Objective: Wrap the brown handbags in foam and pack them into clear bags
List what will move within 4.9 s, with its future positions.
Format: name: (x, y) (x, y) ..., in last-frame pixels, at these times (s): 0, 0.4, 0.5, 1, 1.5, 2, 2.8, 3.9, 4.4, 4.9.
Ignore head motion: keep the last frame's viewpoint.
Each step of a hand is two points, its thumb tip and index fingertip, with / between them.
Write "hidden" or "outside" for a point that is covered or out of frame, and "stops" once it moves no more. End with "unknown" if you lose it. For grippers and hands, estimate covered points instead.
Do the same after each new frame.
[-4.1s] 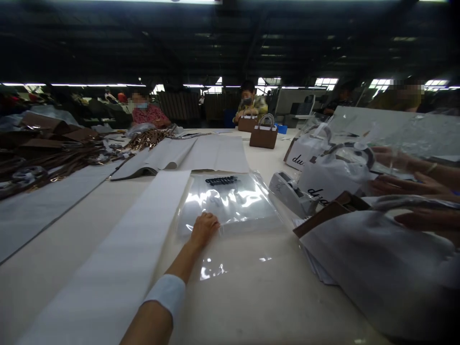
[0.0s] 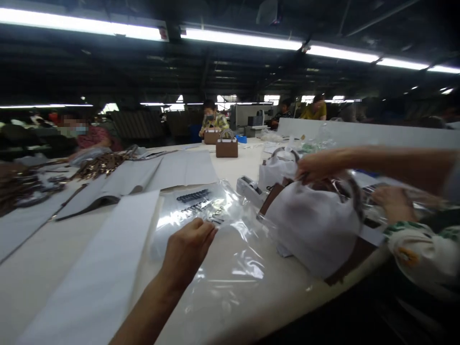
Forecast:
clear plastic bag with black logo: (216, 240) (214, 255) (210, 262) (226, 241) (236, 227) (230, 217) (215, 226) (212, 234) (211, 237) (200, 244)
brown handbag wrapped in white foam: (313, 225) (305, 287) (303, 305) (264, 288) (264, 260) (258, 252) (247, 238) (224, 238) (214, 239) (202, 236)
left hand: (214, 230)/(213, 234) (219, 238)/(217, 240) (219, 243)/(218, 245) (217, 270)/(225, 271) (217, 262)/(234, 248) (187, 231)/(191, 233) (207, 254)/(208, 252) (232, 264)/(241, 246) (188, 281)/(193, 282) (187, 300)/(154, 288)

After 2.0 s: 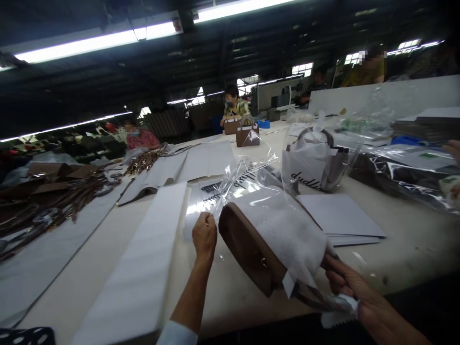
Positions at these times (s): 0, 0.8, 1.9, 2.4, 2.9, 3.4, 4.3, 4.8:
clear plastic bag with black logo: (248, 206) (231, 214) (226, 221) (230, 224) (218, 230) (224, 225) (224, 206) (224, 206)
brown handbag wrapped in white foam: (278, 240) (267, 227) (242, 225) (233, 226) (222, 222) (223, 219) (219, 216) (219, 216)
white cardboard sheet: (341, 216) (341, 216) (341, 216) (341, 216) (341, 216) (341, 216) (336, 211) (338, 206)
left hand: (208, 218)/(213, 219) (225, 239)/(226, 237) (248, 250)/(256, 234) (211, 260)/(216, 261) (210, 275)/(182, 262) (216, 236)/(217, 230) (348, 260)/(335, 237) (346, 259)/(337, 239)

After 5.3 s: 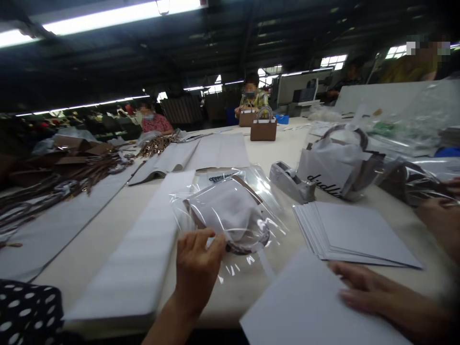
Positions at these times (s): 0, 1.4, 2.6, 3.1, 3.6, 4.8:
clear plastic bag with black logo: (224, 220) (218, 205) (224, 213) (224, 213) (224, 212) (221, 210)
brown handbag wrapped in white foam: (224, 213) (224, 213) (224, 213) (224, 213) (225, 209) (222, 202)
white cardboard sheet: hidden (225, 203) (225, 203) (225, 203) (224, 201) (219, 192)
white cardboard sheet with grey-brown back: (363, 233) (363, 233) (364, 230) hidden hidden (290, 336)
left hand: (220, 243)/(224, 237) (221, 235)/(222, 222) (364, 273)/(348, 245) (363, 286)/(355, 254) (238, 244)/(239, 245) (232, 223)/(227, 225)

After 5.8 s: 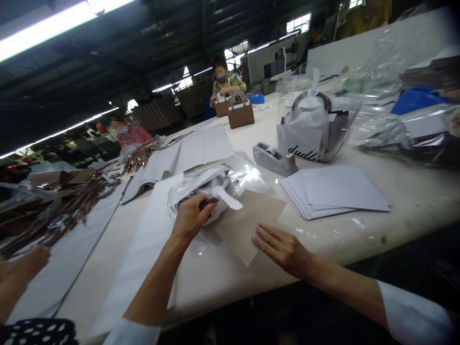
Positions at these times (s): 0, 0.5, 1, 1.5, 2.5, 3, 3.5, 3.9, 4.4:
clear plastic bag with black logo: (203, 201) (204, 199) (208, 207) (199, 200) (240, 276) (268, 267) (258, 240) (237, 255) (240, 249)
brown handbag wrapped in white foam: (205, 195) (205, 194) (214, 205) (201, 197) (238, 270) (253, 261) (258, 239) (247, 247) (245, 243)
white cardboard sheet: (200, 183) (199, 185) (207, 198) (191, 176) hidden hidden hidden hidden hidden
white cardboard sheet with grey-brown back: (248, 223) (226, 216) hidden hidden (294, 284) (306, 286) (280, 281) (263, 294) (261, 270)
left hand: (215, 205)/(213, 206) (218, 207)/(217, 208) (226, 222)/(232, 208) (182, 171)/(182, 177) (166, 182)/(174, 198) (219, 333)/(217, 292) (214, 324)/(215, 312) (214, 300)/(214, 299) (211, 288)/(198, 285)
right hand: (264, 244)/(252, 240) (227, 225)/(222, 221) (246, 225)/(246, 227) (227, 203)/(224, 207) (245, 218)/(246, 203) (230, 208)/(233, 202) (217, 186)/(220, 183) (213, 222)/(218, 210) (216, 220)/(213, 210)

